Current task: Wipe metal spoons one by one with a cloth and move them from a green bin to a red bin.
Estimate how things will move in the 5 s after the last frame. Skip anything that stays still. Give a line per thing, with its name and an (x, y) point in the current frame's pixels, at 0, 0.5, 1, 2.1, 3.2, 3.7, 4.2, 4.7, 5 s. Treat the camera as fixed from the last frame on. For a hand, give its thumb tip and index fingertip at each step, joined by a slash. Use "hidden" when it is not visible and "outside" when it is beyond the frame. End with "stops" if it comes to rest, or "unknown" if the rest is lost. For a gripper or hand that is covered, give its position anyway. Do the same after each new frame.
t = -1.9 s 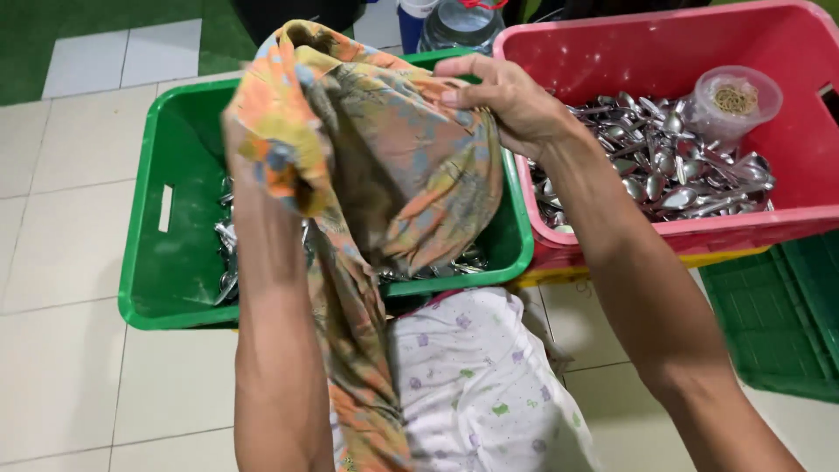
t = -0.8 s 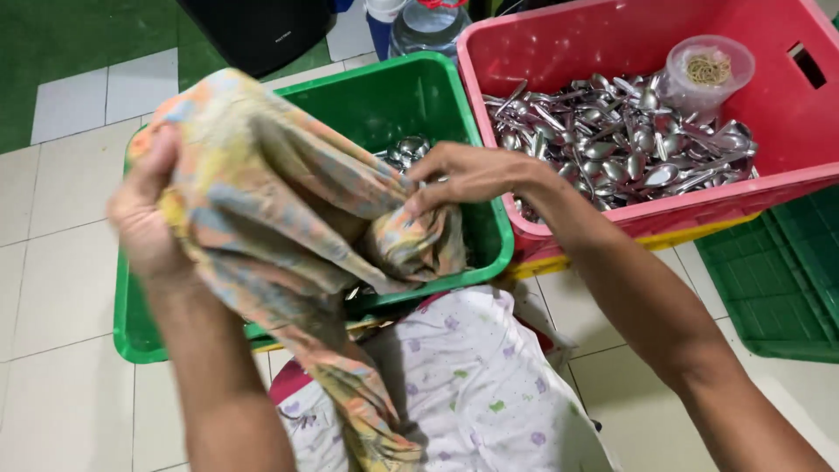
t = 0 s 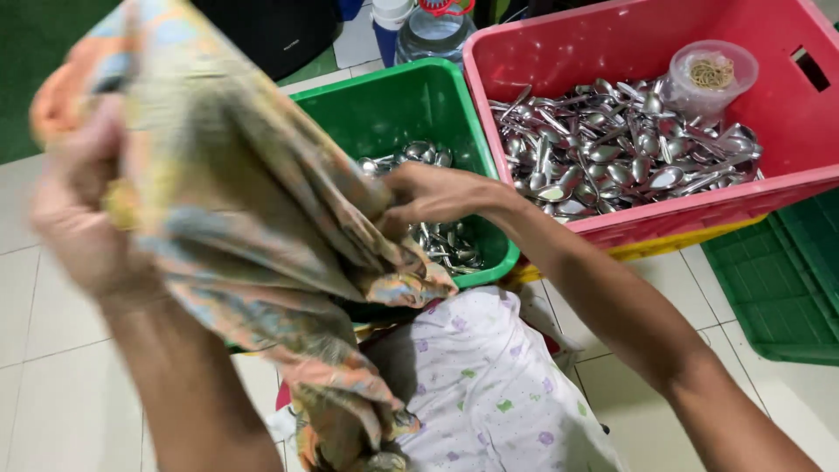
orange patterned cloth: (243, 210) (406, 221) (455, 226) (386, 310) (397, 304) (399, 294) (401, 292) (401, 300) (401, 298)
left hand: (102, 122)/(72, 68) (320, 174)/(314, 201) (427, 221)/(431, 257) (302, 250)/(301, 254) (290, 260)/(286, 262) (371, 229)/(382, 225) (399, 227)/(404, 238) stops
right hand: (389, 224)/(373, 219) (489, 96)/(451, 98) (497, 101)/(456, 100) (412, 234)/(418, 220) (410, 231)/(412, 194) (400, 212)/(396, 201) (410, 188)/(412, 179) (411, 194)/(417, 181) (410, 198)/(414, 188)

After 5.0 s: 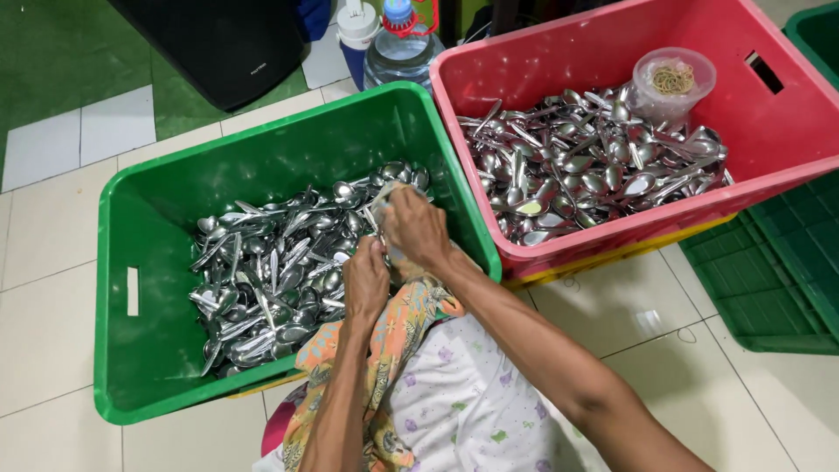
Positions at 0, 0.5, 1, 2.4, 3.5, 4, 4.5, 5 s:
orange patterned cloth: (391, 319) (390, 315) (395, 310) (397, 306) (402, 306) (386, 332) (369, 337) (379, 336)
metal spoon: (372, 222) (367, 229) (377, 231) (422, 184) (438, 171) hidden hidden hidden
left hand: (376, 245)/(385, 254) (372, 243)/(380, 246) (373, 239)/(377, 242) (439, 260)/(419, 285) (392, 251)/(403, 274) (344, 245)/(354, 201) (298, 266)/(307, 263) (348, 269)/(363, 277)
right hand: (392, 213)/(396, 203) (376, 220)/(370, 207) (395, 204)/(390, 193) (409, 186)/(409, 200) (423, 178)/(418, 201) (374, 237)/(380, 235) (373, 243)/(380, 235) (368, 245)/(376, 238)

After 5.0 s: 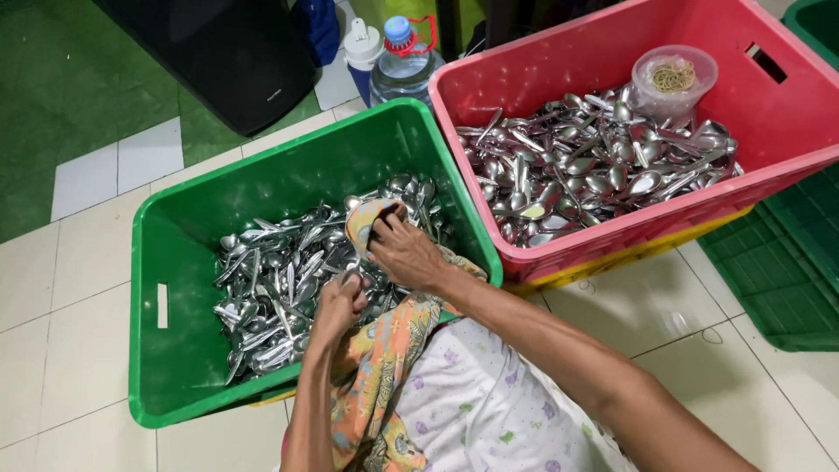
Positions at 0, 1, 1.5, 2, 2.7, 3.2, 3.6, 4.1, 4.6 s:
metal spoon: (350, 275) (349, 288) (342, 292) (342, 291) (350, 291) (348, 294) (349, 295) (340, 272) (331, 248)
left hand: (354, 277)/(368, 284) (354, 295)/(371, 311) (347, 297)/(365, 312) (340, 296)/(349, 294) (357, 299)/(356, 298) (361, 298)/(364, 296) (361, 303)/(366, 301) (357, 285)/(361, 289) (327, 283)/(345, 269)
right hand: (372, 253)/(379, 247) (356, 240)/(365, 243) (358, 234)/(365, 236) (371, 253)/(368, 249) (376, 248)/(372, 247) (377, 250)/(371, 249) (378, 244)/(373, 242) (371, 267)/(365, 262) (398, 207)/(406, 219)

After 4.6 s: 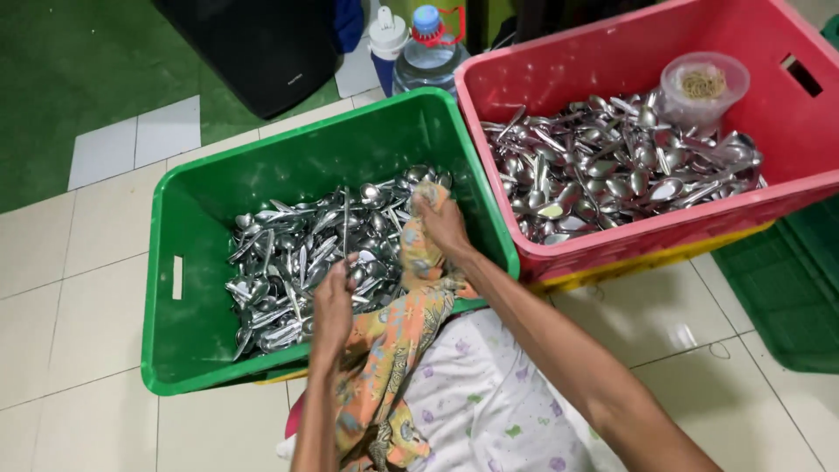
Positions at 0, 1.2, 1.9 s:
left hand: (341, 270)/(358, 258) (354, 255)/(354, 249) (347, 258)/(360, 250)
right hand: (413, 201)/(420, 214) (366, 263)/(373, 262) (373, 275)/(392, 279)

